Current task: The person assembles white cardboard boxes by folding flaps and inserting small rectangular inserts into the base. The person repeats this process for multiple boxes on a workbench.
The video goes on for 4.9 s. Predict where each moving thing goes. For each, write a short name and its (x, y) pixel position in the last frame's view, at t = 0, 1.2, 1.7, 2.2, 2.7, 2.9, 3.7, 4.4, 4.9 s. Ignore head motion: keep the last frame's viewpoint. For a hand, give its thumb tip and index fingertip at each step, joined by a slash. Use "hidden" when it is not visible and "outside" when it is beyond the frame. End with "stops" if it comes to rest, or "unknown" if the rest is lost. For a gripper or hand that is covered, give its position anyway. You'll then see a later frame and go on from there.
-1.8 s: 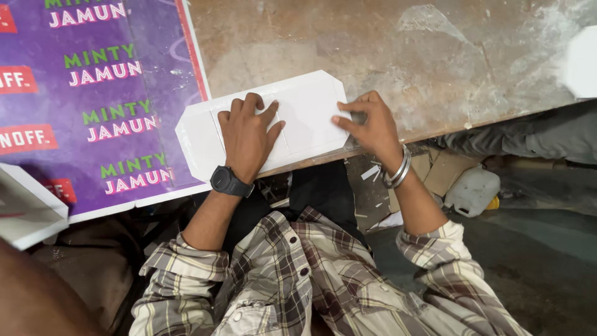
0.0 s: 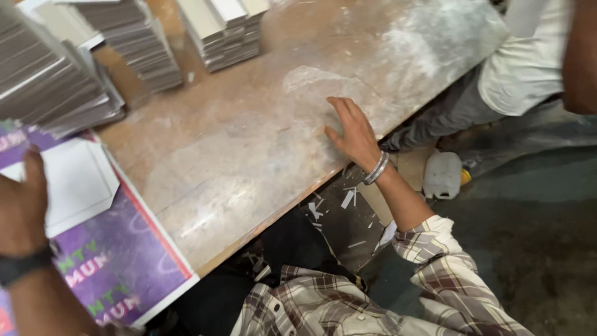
white box wrapper sheet with cut corners: hidden (310, 60) (254, 192) (251, 184) (254, 178) (255, 178) (265, 183) (263, 178) (259, 183)
right hand: (326, 130)/(330, 99) (261, 94)/(267, 79) (328, 174)/(316, 177) (272, 180)/(263, 170) (232, 212)/(228, 195) (233, 212)/(229, 195) (238, 213)/(232, 195) (238, 213)/(232, 192) unknown

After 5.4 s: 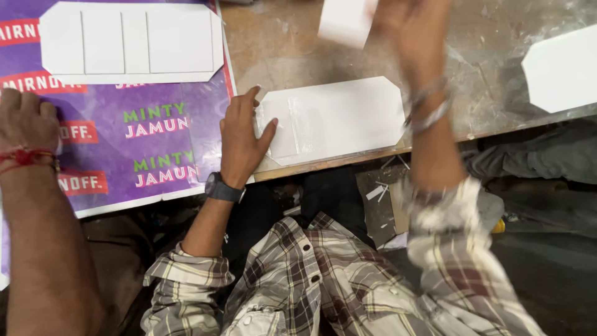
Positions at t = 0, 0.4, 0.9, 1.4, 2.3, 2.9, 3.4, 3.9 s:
white box wrapper sheet with cut corners: (330, 121) (329, 120) (329, 121) (331, 121) (331, 125) (304, 128) (310, 117) (309, 128)
white rectangular cardboard insert: (347, 21) (308, 126) (307, 123) (308, 123) (309, 127) (285, 125) stops
narrow white cardboard insert: hidden hidden hidden hidden hidden hidden (318, 147) (315, 129)
left hand: (274, 125)/(256, 89) (290, 129)/(286, 111) (295, 135)/(291, 116) (295, 135)/(291, 116) (294, 136)/(290, 119) (264, 139)/(258, 119) (317, 149)/(301, 97) (303, 126)/(299, 105)
right hand: outside (321, 136)/(325, 115) (320, 137)/(323, 115) (318, 140)/(323, 116) (318, 140)/(324, 118) outside (327, 142)/(327, 100) (321, 139)/(325, 118)

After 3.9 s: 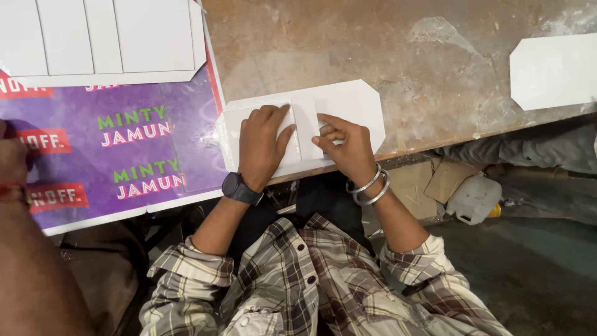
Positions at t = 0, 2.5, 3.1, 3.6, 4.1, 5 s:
white box wrapper sheet with cut corners: (300, 129) (306, 124) (294, 122) stops
left hand: (293, 127)/(288, 104) (272, 25)/(262, 4) (312, 121)/(310, 101) (314, 121)/(311, 101) (315, 120)/(312, 101) (310, 117)/(308, 98)
right hand: (314, 140)/(318, 115) (358, 123)/(372, 95) (370, 126)/(373, 104) (367, 124)/(371, 103) (364, 125)/(371, 103) (359, 123)/(365, 102)

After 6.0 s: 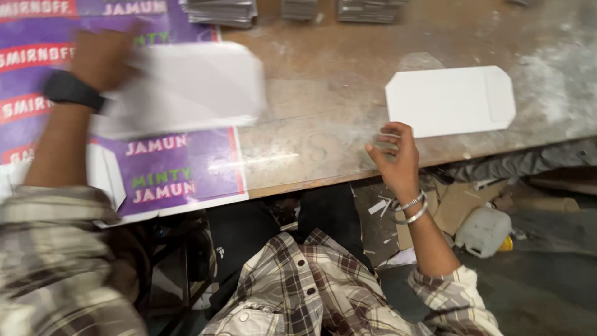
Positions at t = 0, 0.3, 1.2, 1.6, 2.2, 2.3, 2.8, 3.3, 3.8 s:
white box wrapper sheet with cut corners: (182, 90) (114, 70) (93, 80) stops
white box wrapper sheet with cut corners: (450, 101) (441, 101) (334, 137) (325, 127) (312, 136) (311, 138) (308, 149) (306, 152) (305, 141)
white rectangular cardboard insert: (154, 91) hidden hidden (53, 74) stops
narrow white cardboard insert: (179, 90) (161, 87) (78, 76) stops
large white cardboard insert: (222, 86) (127, 66) (119, 72) stops
left hand: (140, 67)/(139, 28) (119, 35)/outside (288, 132)/(282, 126) (275, 161)/(266, 160) (272, 156)/(260, 140) stops
right hand: (369, 147)/(387, 127) (359, 118)/(388, 101) (403, 159)/(400, 155) (410, 130)/(408, 128) (283, 160)/(288, 138) stops

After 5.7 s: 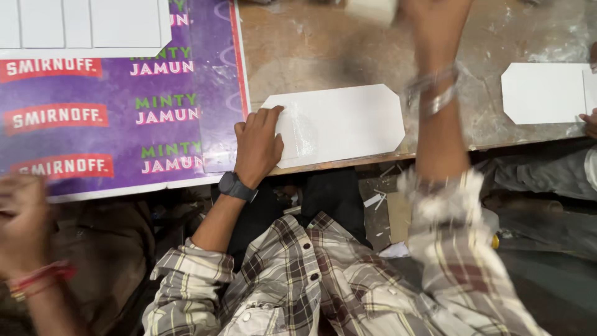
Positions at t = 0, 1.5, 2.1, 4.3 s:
white box wrapper sheet with cut corners: (331, 125) (330, 128) (330, 129) (314, 122)
grey rectangular cardboard insert: (371, 9) (308, 133) (307, 133) (292, 126)
left hand: (277, 138)/(281, 109) (293, 138)/(292, 123) (295, 141)/(293, 123) (300, 137)/(296, 102)
right hand: outside (314, 142)/(321, 120) (310, 150)/(321, 120) (452, 15)/outside

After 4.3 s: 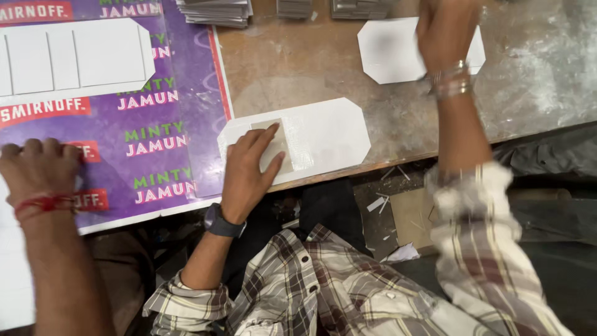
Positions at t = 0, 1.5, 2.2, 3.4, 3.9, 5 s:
left hand: (282, 157)/(275, 124) (289, 152)/(285, 134) stops
right hand: (426, 28)/(422, 10) (300, 153)/(304, 132) (302, 154)/(307, 135) (300, 155)/(306, 140) stops

